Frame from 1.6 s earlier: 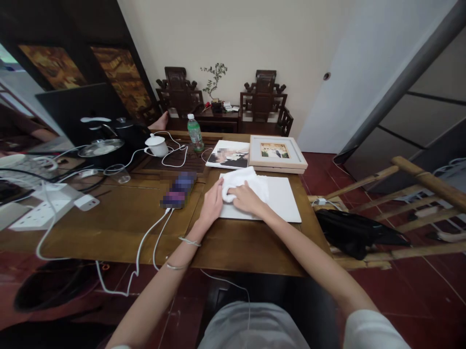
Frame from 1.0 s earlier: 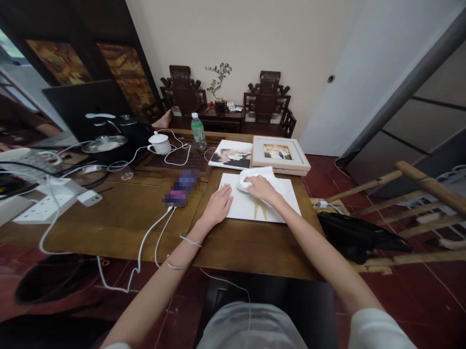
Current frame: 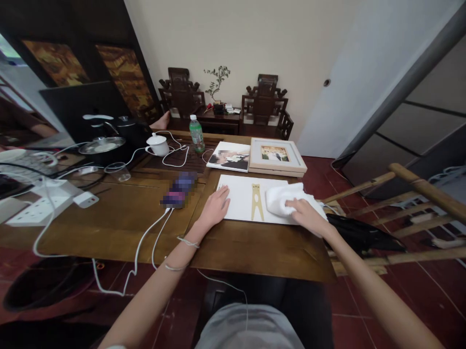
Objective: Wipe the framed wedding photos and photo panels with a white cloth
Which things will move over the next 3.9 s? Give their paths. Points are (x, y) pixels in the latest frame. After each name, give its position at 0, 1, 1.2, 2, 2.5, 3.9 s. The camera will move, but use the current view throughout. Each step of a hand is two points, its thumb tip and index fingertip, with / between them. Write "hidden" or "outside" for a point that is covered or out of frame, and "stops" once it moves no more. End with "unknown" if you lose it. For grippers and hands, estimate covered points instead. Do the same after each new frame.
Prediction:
white cloth: (290, 202) (279, 181) (286, 198) (280, 181) (290, 217) (261, 183)
right hand: (296, 214)/(287, 217) (283, 185)/(275, 184) (291, 207)/(284, 208) (282, 185)/(276, 186) (300, 233)/(291, 237) (261, 191)/(250, 191)

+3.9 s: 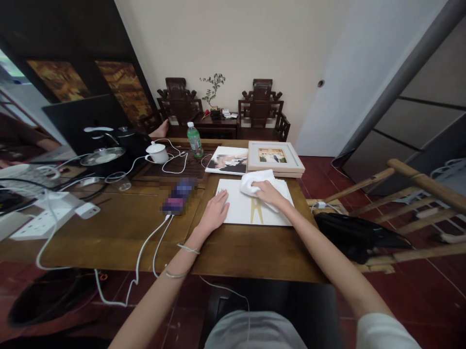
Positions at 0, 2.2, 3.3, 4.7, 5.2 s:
white cloth: (260, 185) (238, 208) (276, 182) hidden (287, 213)
left hand: (228, 203)/(230, 194) (211, 189)/(219, 183) (226, 202)/(230, 195) stops
right hand: (260, 193)/(249, 194) (236, 226)/(224, 230) (266, 180)/(260, 178) unknown

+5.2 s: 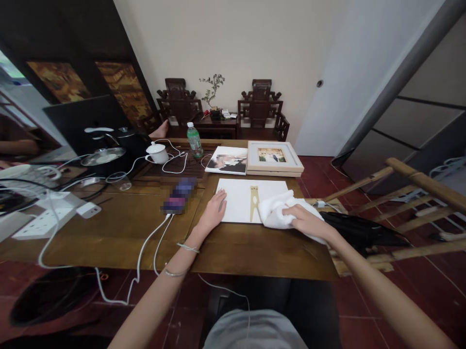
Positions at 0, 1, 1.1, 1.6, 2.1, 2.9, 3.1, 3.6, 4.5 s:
white cloth: (285, 211) (289, 219) (288, 216) (264, 186) (260, 212) (259, 213) (254, 215) (247, 189) (241, 193)
left hand: (226, 201)/(229, 194) (225, 201)/(229, 195) (225, 201)/(229, 195) (225, 201)/(228, 194) (226, 201)/(229, 194) (226, 201)/(229, 194) (226, 201)/(229, 194) (225, 201)/(230, 193) (220, 193)/(225, 184)
right hand: (294, 222)/(286, 224) (299, 232)/(290, 234) (297, 228)/(289, 229) (259, 190)/(250, 189) (267, 228)/(253, 233) (260, 234)/(246, 235) (257, 231)/(244, 235) (242, 205)/(231, 203) (235, 209)/(224, 207)

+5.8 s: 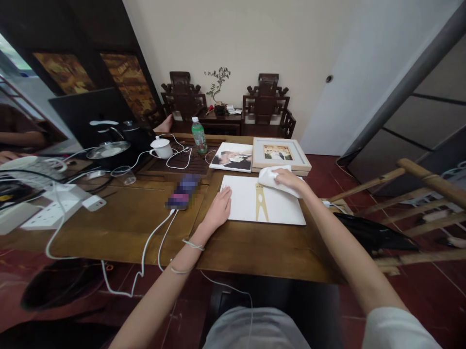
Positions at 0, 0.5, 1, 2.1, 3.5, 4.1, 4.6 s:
white cloth: hidden (295, 215) (280, 179) (284, 182) (265, 197) (264, 184) (265, 208)

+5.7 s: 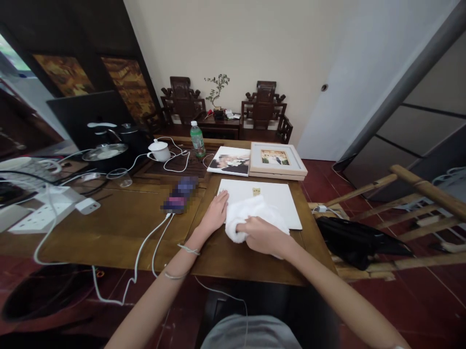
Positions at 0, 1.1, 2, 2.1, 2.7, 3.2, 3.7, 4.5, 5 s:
white cloth: (253, 218) (254, 189) (289, 187) (293, 200) (281, 191) (280, 188) (289, 217) (266, 205) (261, 192)
right hand: (251, 235)/(241, 238) (249, 197)/(241, 197) (290, 194)/(282, 195) (297, 214)/(290, 215) (285, 199)/(280, 200) (283, 193)/(278, 193) (298, 230)/(292, 231) (268, 225)/(253, 225) (264, 204)/(255, 206)

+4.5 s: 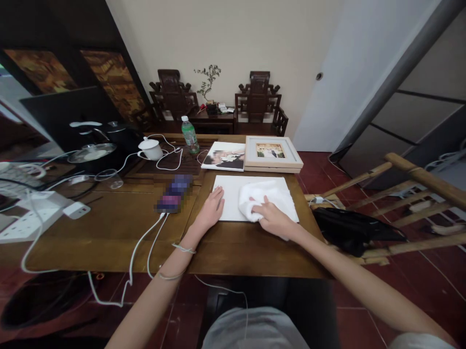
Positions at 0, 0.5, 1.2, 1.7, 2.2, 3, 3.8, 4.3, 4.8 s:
white cloth: (263, 200) (257, 187) (260, 217) (253, 181) (250, 208) (241, 186) (250, 181) (232, 175) hidden
left hand: (224, 200)/(227, 191) (224, 200)/(227, 192) (224, 200)/(227, 192) (224, 199)/(227, 191) (224, 200)/(228, 191) (217, 190)/(221, 183) (227, 200)/(229, 191) stops
right hand: (265, 219)/(250, 220) (260, 199)/(252, 202) (258, 238)/(243, 237) (249, 192)/(239, 191) (244, 229)/(234, 227) (230, 203)/(222, 199) (245, 188)/(239, 189) (226, 180)/(219, 179) unknown

